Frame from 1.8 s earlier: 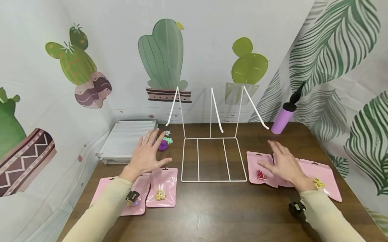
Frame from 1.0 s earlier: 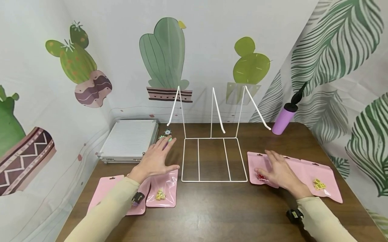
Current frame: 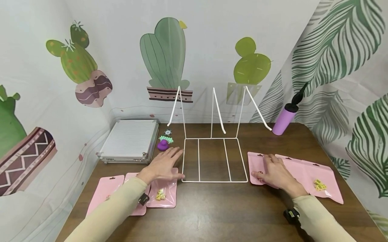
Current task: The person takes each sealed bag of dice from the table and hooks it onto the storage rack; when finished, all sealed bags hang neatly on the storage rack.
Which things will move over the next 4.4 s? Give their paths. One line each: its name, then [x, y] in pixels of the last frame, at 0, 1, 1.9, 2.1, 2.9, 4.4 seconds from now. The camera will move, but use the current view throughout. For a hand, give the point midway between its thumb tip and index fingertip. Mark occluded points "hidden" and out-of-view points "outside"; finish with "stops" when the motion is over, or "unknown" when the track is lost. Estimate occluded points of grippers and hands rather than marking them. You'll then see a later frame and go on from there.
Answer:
pink sealed bag of red dice: [261, 168] [258, 167] [259, 163] [261, 162] [266, 165] [275, 152]
right hand: [260, 164] [262, 164] [265, 158] [267, 157] [271, 159] [281, 146]

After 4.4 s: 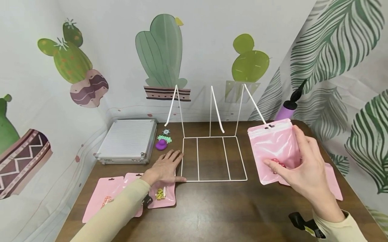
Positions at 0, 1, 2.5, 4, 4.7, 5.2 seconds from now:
pink sealed bag of red dice: [275, 151] [248, 115] [243, 102] stops
right hand: [280, 145] [254, 109] [260, 119] [283, 149] [292, 158] [291, 162]

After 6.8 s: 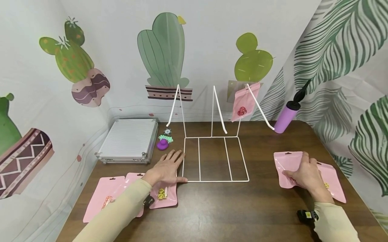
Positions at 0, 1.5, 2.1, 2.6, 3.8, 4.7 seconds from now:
pink sealed bag of red dice: [289, 169] [275, 165] [271, 172] [270, 177] [276, 169] [277, 153]
right hand: [297, 164] [281, 155] [275, 162] [275, 168] [287, 158] [286, 143]

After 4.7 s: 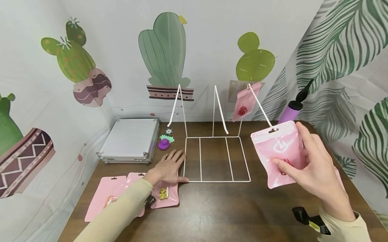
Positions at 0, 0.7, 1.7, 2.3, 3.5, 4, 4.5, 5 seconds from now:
pink sealed bag of red dice: [279, 154] [278, 152] [248, 106] stops
right hand: [288, 144] [285, 144] [258, 101] [261, 111] [297, 136] [310, 145] [322, 155] [329, 163]

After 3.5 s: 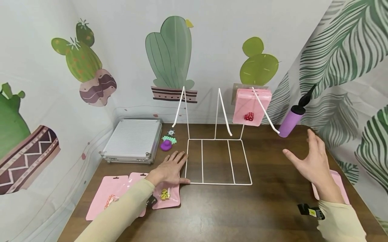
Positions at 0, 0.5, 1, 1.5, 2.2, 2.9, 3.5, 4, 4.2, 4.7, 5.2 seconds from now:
pink sealed bag of yellow dice: [333, 185] [333, 185] [333, 185] [333, 185] [327, 182] [326, 181] [325, 181] [320, 179] [317, 178] [312, 175] [301, 170]
right hand: [300, 140] [313, 149] [325, 159] [331, 167] [334, 176] [334, 185] [335, 185] [331, 182] [330, 181] [324, 178] [308, 171]

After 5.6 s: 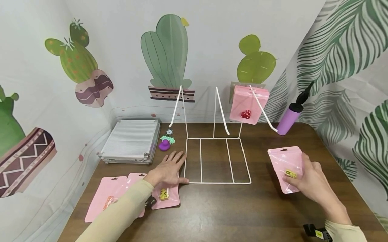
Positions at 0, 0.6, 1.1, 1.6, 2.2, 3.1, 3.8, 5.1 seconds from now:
pink sealed bag of yellow dice: [287, 169] [261, 167] [248, 164] [241, 161] [240, 156] [239, 155] [235, 150] [218, 109]
right hand: [293, 166] [269, 163] [255, 161] [249, 159] [246, 156] [247, 154] [240, 148] [224, 108]

